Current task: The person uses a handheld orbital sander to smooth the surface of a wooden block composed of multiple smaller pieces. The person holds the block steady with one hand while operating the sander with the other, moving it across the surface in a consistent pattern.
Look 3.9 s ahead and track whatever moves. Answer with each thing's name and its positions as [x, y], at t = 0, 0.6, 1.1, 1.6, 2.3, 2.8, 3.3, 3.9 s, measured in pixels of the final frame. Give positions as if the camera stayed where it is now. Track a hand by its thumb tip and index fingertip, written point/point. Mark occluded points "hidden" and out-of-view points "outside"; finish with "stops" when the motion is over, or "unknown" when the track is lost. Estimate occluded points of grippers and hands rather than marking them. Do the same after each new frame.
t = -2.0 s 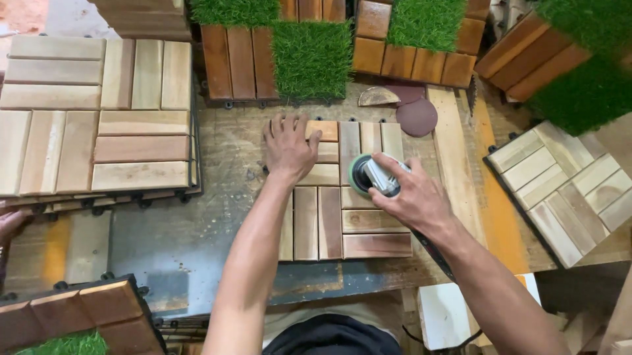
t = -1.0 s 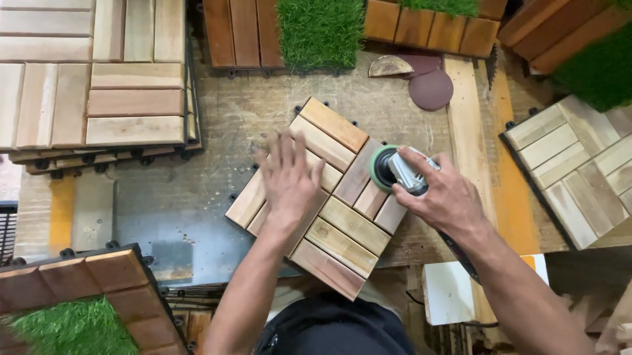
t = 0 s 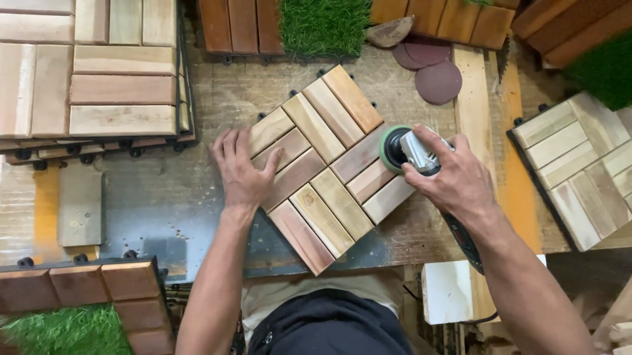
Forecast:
handheld sander with green pad: [427, 172] [397, 189] [444, 207] [457, 216] [432, 248] [449, 212] [420, 214] [412, 211]
unvarnished wooden slat tile: [328, 168] [328, 165] [330, 165] [338, 185] [353, 180] stops
left hand: [284, 150]/[249, 128] [295, 126]/[268, 113] [302, 123]/[273, 109] [309, 143]/[282, 125] [343, 129]/[319, 114] [348, 127]/[327, 110] stops
right hand: [403, 170]/[417, 130] [376, 195]/[380, 153] [421, 210]/[433, 171] [434, 218]/[449, 175] [408, 257]/[420, 206] [422, 208]/[439, 171] [393, 216]/[407, 169] [388, 214]/[401, 167]

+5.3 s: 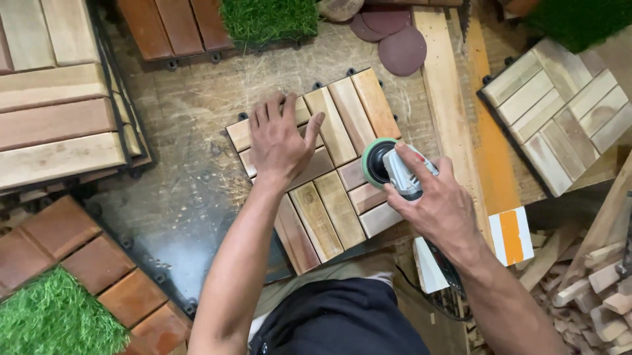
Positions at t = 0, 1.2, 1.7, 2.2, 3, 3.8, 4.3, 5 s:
handheld sander with green pad: [413, 187] [399, 192] [424, 193] [428, 208] [442, 225] [413, 256] [454, 215] [408, 196]
right hand: [385, 190]/[400, 149] [375, 197]/[382, 155] [400, 196]/[414, 154] [403, 214]/[416, 167] [416, 235]/[430, 186] [389, 272]/[394, 224] [429, 218]/[443, 172] [383, 202]/[393, 152]

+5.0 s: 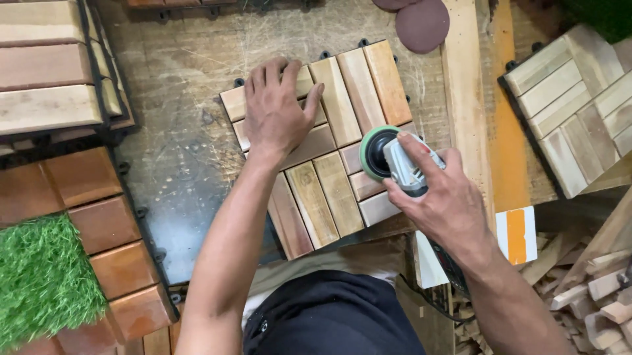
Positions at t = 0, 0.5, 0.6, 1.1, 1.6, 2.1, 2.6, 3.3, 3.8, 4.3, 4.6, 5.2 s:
handheld sander with green pad: [415, 183] [425, 173] [431, 171] [454, 157] [398, 152] [379, 137] [371, 122] [369, 101] [360, 87] [374, 82] [407, 81] [490, 148]
unvarnished wooden slat tile: [337, 149] [337, 149] [338, 149] [338, 149] [337, 149] [335, 151] [335, 150] [335, 150] [336, 150] [338, 150] [340, 149] [325, 133]
left hand: [321, 87]/[298, 67] [309, 79]/[299, 63] [310, 80]/[299, 64] [311, 80]/[299, 64] [311, 80]/[298, 63] [284, 133]/[256, 104] [289, 130]/[263, 103] [288, 130]/[263, 102] [289, 131]/[265, 102] [289, 132]/[265, 102] [300, 132]/[269, 100] [295, 105]/[270, 66]
right hand: [387, 188]/[403, 133] [396, 176]/[412, 124] [405, 173]/[421, 121] [425, 145]/[445, 102] [371, 153]/[385, 105] [353, 143]/[363, 93] [342, 124]/[356, 72] [338, 99]/[350, 47] [328, 83]/[342, 31] [343, 77]/[358, 27] [380, 72]/[398, 20] [501, 106]/[498, 96]

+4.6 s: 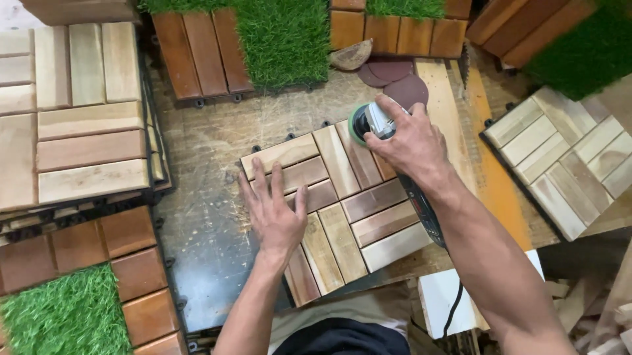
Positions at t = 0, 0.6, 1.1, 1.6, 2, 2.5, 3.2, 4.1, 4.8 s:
handheld sander with green pad: [391, 144] [468, 197] [450, 238] outside [481, 216] [432, 235] [425, 237] [406, 249] [421, 231]
unvarnished wooden slat tile: [340, 201] [327, 188] [328, 187] [327, 191] [321, 218] [308, 231] [307, 228] [308, 202] [307, 201]
left hand: [305, 188]/[279, 163] [300, 166]/[280, 137] [311, 145]/[280, 118] [322, 147]/[294, 112] [328, 177]/[311, 138] [312, 171]/[289, 143] [259, 226]/[215, 217] [270, 177]/[243, 163] [307, 183]/[272, 147]
right hand: [367, 138]/[379, 100] [468, 163]/[468, 154] [449, 211]/[442, 199] [599, 223]/outside [458, 240]/[488, 187] [412, 254]/[438, 215] [406, 253]/[435, 215] [391, 271]/[417, 224] [396, 244]/[435, 211]

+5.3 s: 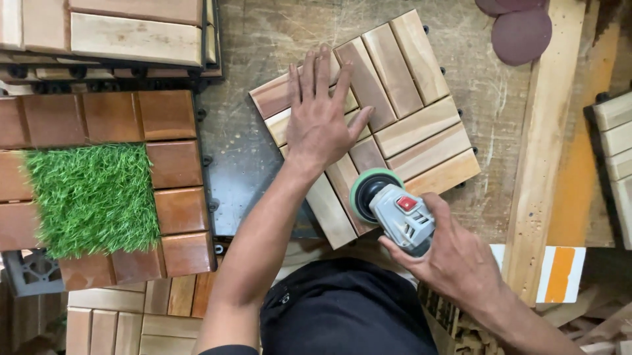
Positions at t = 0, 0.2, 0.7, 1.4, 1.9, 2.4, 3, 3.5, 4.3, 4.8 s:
handheld sander with green pad: [407, 225] [410, 232] [455, 213] [532, 185] [480, 182] [449, 175] [505, 149] [445, 165] [497, 148] [471, 154]
unvarnished wooden slat tile: [370, 133] [371, 132] [371, 132] [372, 130] [374, 130] [370, 132] [389, 138] stops
left hand: [372, 110]/[349, 60] [371, 110]/[349, 62] [373, 109]/[354, 56] [375, 110]/[359, 56] [376, 110]/[359, 56] [355, 100]/[308, 54] [387, 104]/[353, 59] [361, 85]/[350, 60] stops
right hand: [387, 249]/[425, 200] [387, 255]/[428, 204] [431, 229]/[477, 193] [501, 181]/[554, 167] [453, 186]/[503, 160] [424, 185]/[469, 155] [476, 146]/[523, 135] [420, 173]/[468, 142] [466, 150]/[516, 133] [441, 162]/[492, 136]

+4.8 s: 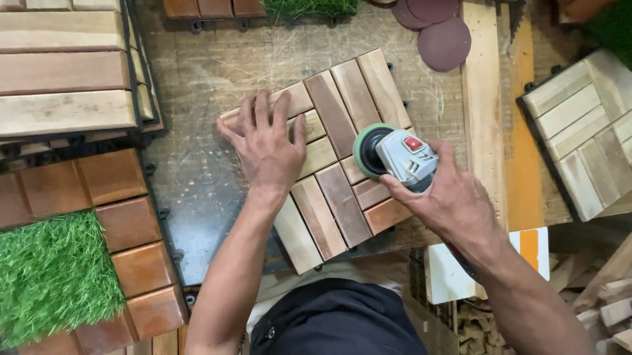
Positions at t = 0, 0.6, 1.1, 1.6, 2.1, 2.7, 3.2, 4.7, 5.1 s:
handheld sander with green pad: [413, 168] [414, 167] [429, 163] [425, 178] [424, 198] [425, 203] [458, 196] [440, 229] [444, 226]
right hand: [386, 181]/[430, 147] [385, 177]/[434, 148] [403, 170]/[447, 144] [399, 188]/[445, 158] [401, 209]/[444, 175] [401, 215]/[446, 183] [434, 201]/[482, 178] [413, 242]/[462, 209] [417, 238]/[462, 209]

